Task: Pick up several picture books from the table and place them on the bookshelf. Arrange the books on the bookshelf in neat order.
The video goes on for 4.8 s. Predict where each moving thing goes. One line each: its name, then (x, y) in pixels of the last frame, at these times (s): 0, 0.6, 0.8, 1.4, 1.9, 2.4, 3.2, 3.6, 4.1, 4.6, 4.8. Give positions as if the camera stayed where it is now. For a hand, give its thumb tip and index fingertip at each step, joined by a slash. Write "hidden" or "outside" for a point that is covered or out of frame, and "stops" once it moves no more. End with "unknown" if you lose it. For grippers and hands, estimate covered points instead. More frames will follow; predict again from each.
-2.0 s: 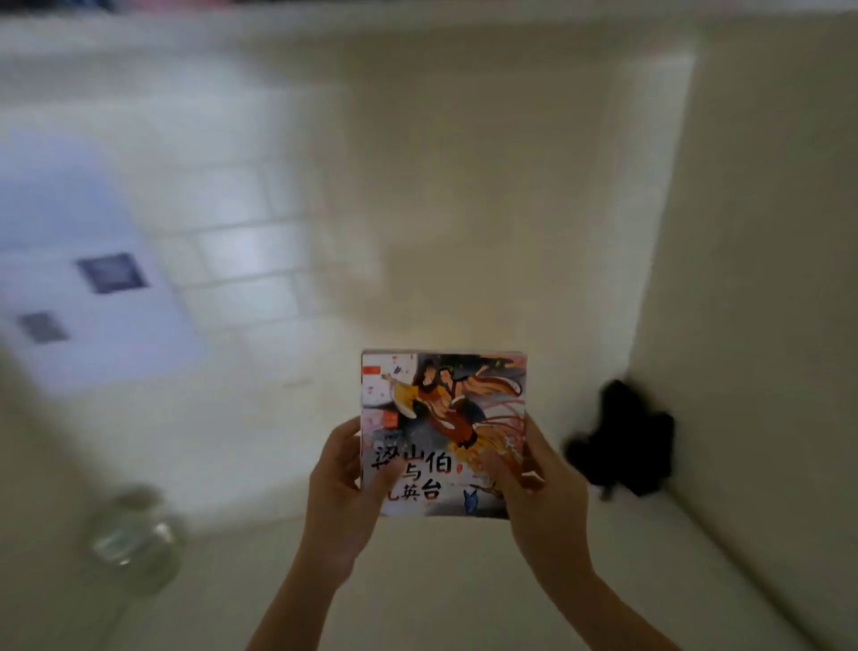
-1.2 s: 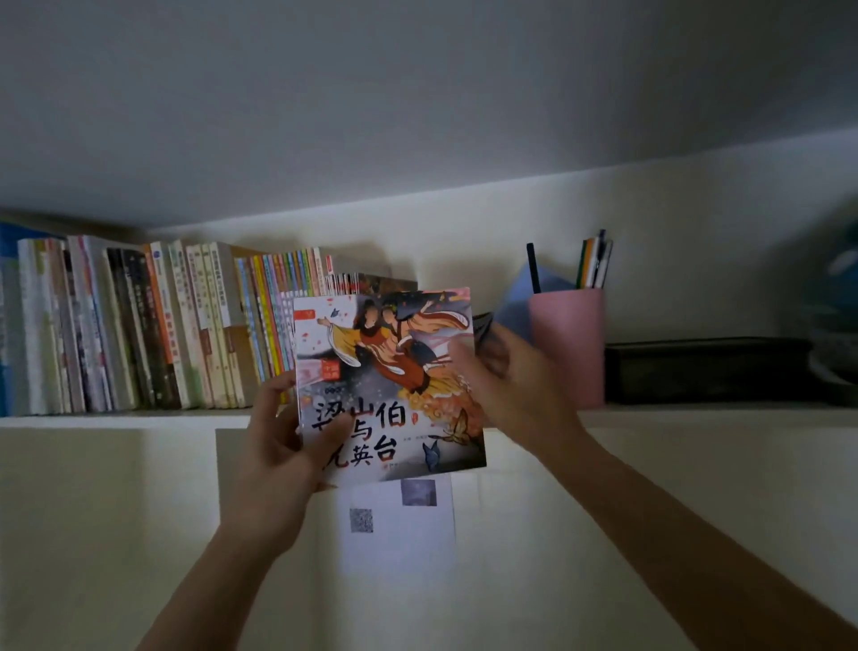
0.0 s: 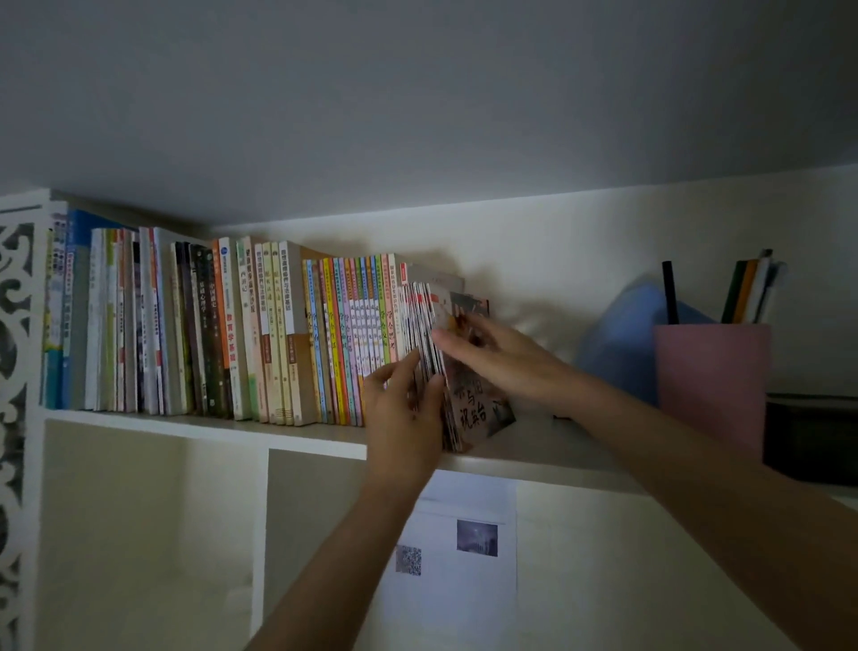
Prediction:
stack of thin picture books: (464, 373) (456, 366) (446, 364) (419, 361) (419, 365) (391, 360) (312, 332) stops
left hand: (438, 373)/(424, 342) (439, 386)/(407, 324) (435, 398)/(410, 330) (419, 420)/(409, 335) (418, 420)/(410, 355) (367, 377)/(368, 307) (298, 397)/(284, 325) (247, 387)/(209, 313) (215, 322)/(197, 272) (226, 276)/(213, 236) (230, 274)/(216, 237)
right hand: (434, 339)/(433, 324) (424, 377)/(438, 308) (427, 379)/(441, 307) (437, 412)/(446, 314) (413, 394)/(444, 294) (402, 383)/(400, 266) (304, 400)/(321, 312) (246, 336)/(238, 272) (202, 317)/(202, 244) (221, 322)/(223, 223) (223, 321)/(228, 227)

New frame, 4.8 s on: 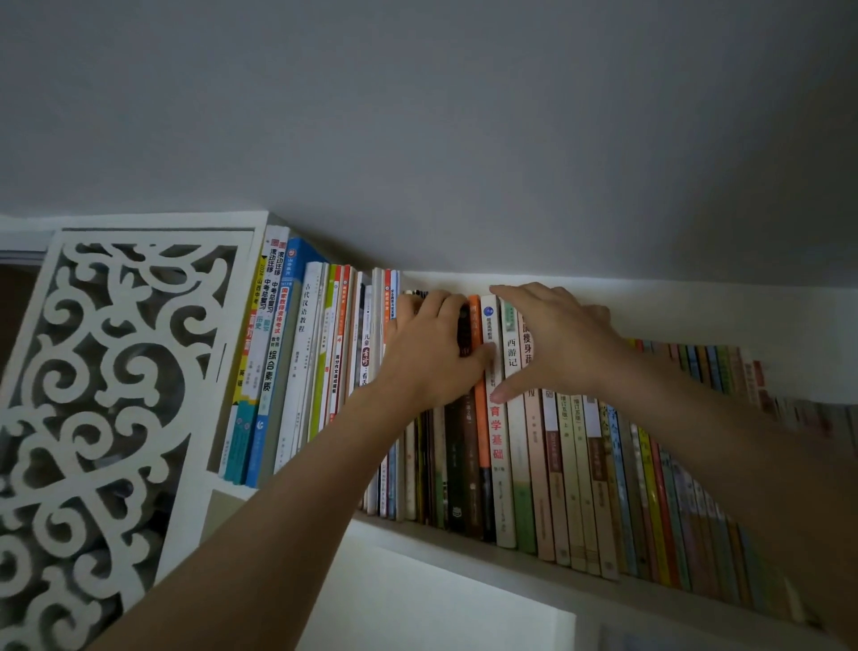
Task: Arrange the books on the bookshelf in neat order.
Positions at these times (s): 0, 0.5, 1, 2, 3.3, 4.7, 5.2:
pair of dark-spined textbooks with yellow-green flower cover: (460, 416) (464, 416) (464, 419) (463, 411) (460, 406) (390, 344) (383, 345)
left hand: (494, 340)/(468, 290) (485, 372)/(438, 305) (472, 336)/(448, 292) (477, 394)/(460, 333) (485, 363)/(450, 345) (396, 344)/(339, 297) (383, 337)/(320, 284)
right hand: (488, 402)/(491, 281) (493, 412)/(467, 297) (500, 423)/(470, 299) (492, 419)/(468, 292) (502, 424)/(476, 295) (502, 438)/(480, 296) (496, 435)/(486, 282)

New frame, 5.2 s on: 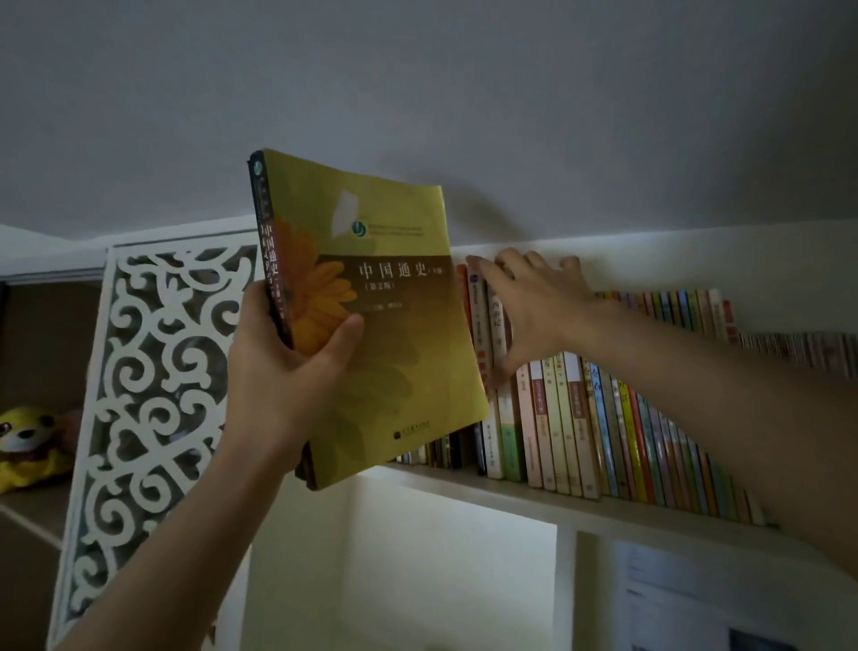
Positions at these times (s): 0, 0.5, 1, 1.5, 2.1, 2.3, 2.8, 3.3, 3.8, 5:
pair of dark-spined textbooks with yellow-green flower cover: (369, 315) (435, 377) (408, 375) (432, 384) (442, 379) (449, 381) (446, 396) (515, 380) (495, 393) (438, 388)
bunch of cream, white and orange paperbacks: (531, 383) (551, 382) (540, 385) (554, 381) (557, 384) (558, 389) (557, 389) hidden hidden (543, 386)
set of thin books with multicolored spines: (664, 409) (664, 409) (664, 409) (664, 409) (664, 409) (664, 409) (664, 411) (666, 407) (657, 407) (650, 389)
left hand: (366, 309)/(313, 271) (427, 356)/(379, 316) (396, 360)/(353, 317) (422, 369)/(374, 325) (439, 370)/(387, 324) (441, 375)/(394, 326) (442, 369)/(385, 320) (495, 365)/(457, 331) (485, 371)/(436, 326) (421, 372)/(386, 330)
right hand: (487, 386)/(471, 254) (503, 339)/(505, 244) (516, 361)/(507, 277) (506, 324)/(509, 273) (509, 315)/(503, 267) (512, 325)/(507, 266) (540, 353)/(519, 255) (595, 318)/(579, 298) (584, 335)/(567, 287) (570, 460)/(570, 425)

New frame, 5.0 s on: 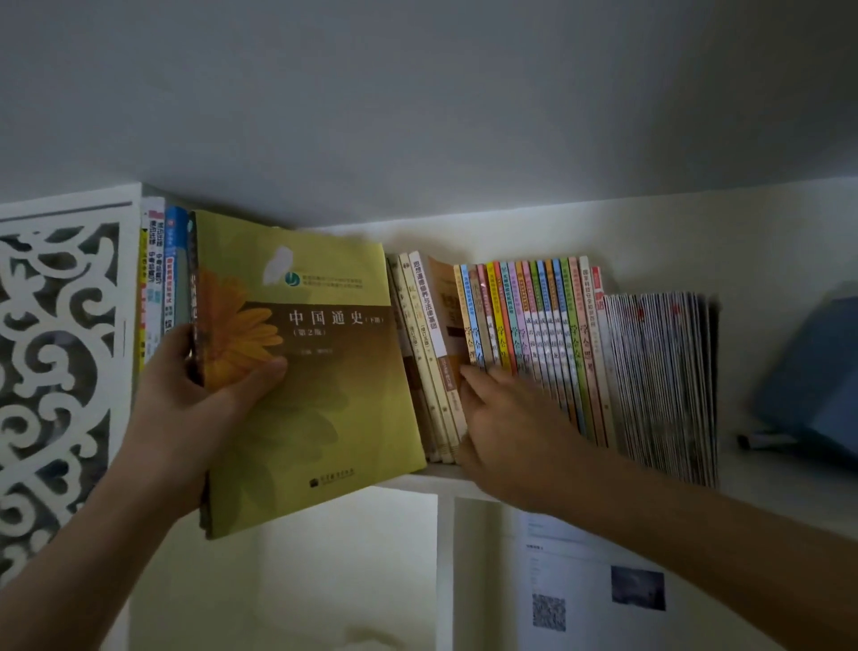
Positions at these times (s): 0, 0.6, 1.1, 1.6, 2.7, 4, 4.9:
pair of dark-spined textbooks with yellow-green flower cover: (306, 369) (292, 369) (279, 375) (297, 367) (370, 346) (410, 345) (406, 321)
bunch of cream, white and orange paperbacks: (429, 360) (413, 356) (408, 352) (418, 356) hidden hidden hidden
set of thin books with multicolored spines: (530, 356) (529, 366) (535, 365) (533, 362) (552, 367) (548, 372) (554, 374)
left hand: (283, 353)/(242, 310) (271, 357)/(235, 311) (250, 363)/(216, 326) (263, 355)/(232, 310) (351, 336)/(314, 299) (421, 325)/(379, 283) (410, 309)/(365, 270)
right hand: (451, 430)/(458, 397) (427, 437)/(431, 375) (402, 392)/(455, 313) (423, 332)/(416, 340) (468, 251)/(468, 274) (466, 379)/(467, 309) (471, 399)/(470, 275)

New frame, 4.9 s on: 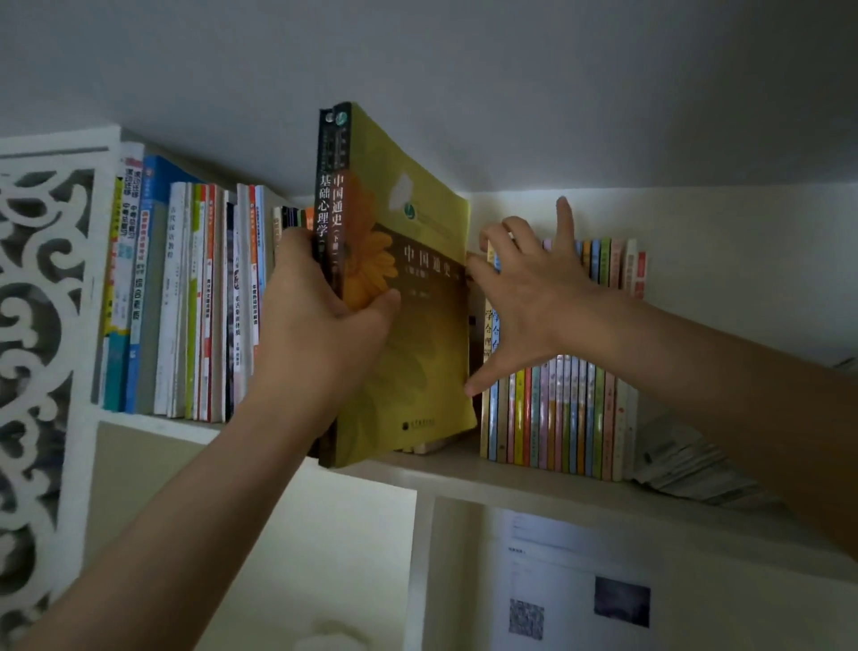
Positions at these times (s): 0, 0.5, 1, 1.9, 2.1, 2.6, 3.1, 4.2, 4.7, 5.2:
pair of dark-spined textbooks with yellow-green flower cover: (395, 295) (400, 319) (433, 337) (437, 340) (433, 342) (415, 332) stops
set of thin books with multicolored spines: (554, 369) (549, 366) (549, 368) (532, 350) stops
left hand: (401, 281)/(353, 232) (407, 301)/(355, 251) (462, 316)/(391, 267) (436, 400)/(426, 303) (418, 409)/(418, 307) (379, 419)/(360, 305) (345, 413)/(339, 308) (263, 384)/(205, 290) (223, 295)/(238, 258) (239, 234)/(242, 203)
right hand: (462, 388)/(472, 255) (464, 359)/(459, 261) (470, 346)/(461, 236) (437, 342)/(440, 203) (435, 349)/(431, 212) (432, 368)/(428, 199) (389, 352)/(393, 201) (243, 325)/(265, 190) (220, 246)/(233, 195) (245, 250)/(238, 199)

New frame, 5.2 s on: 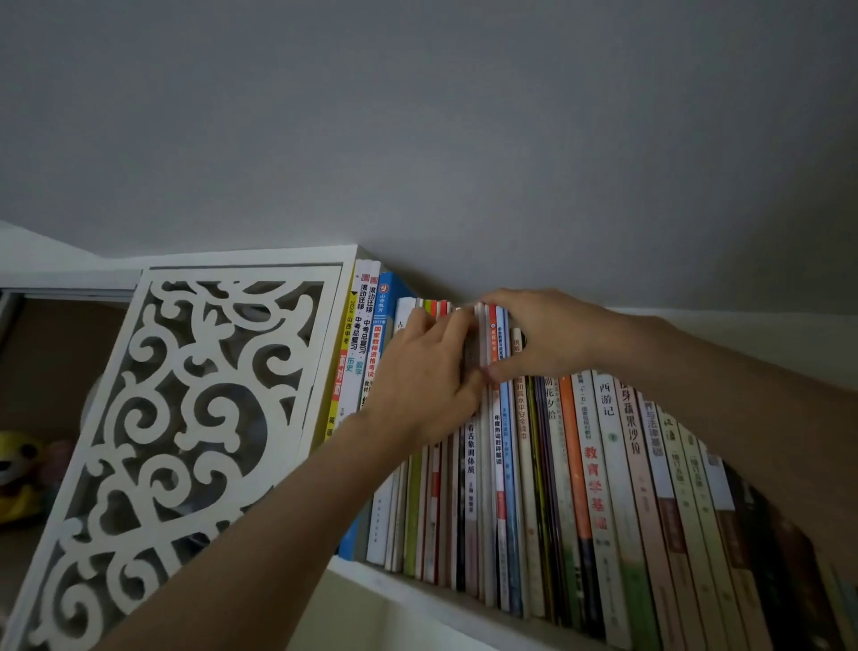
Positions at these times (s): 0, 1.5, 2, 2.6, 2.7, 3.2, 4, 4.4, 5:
pair of books with white illustrated children's health cover: (466, 450) (442, 424) (380, 444) (362, 445) (383, 442) (409, 470) (423, 488) (403, 463) (440, 437)
left hand: (490, 360)/(480, 323) (468, 499)/(441, 472) (384, 542)/(326, 488) (347, 564)/(303, 488) (368, 560)/(325, 481) (397, 548)/(369, 489) (396, 556)/(346, 422) (371, 527)/(345, 392) (420, 495)/(401, 348)
right hand: (482, 375)/(469, 317) (517, 498)/(476, 300) (521, 579)/(513, 428) (485, 565)/(495, 407) (486, 575)/(498, 418) (525, 542)/(518, 410) (496, 370)/(496, 321) (517, 373)/(496, 325) (510, 377)/(515, 339)

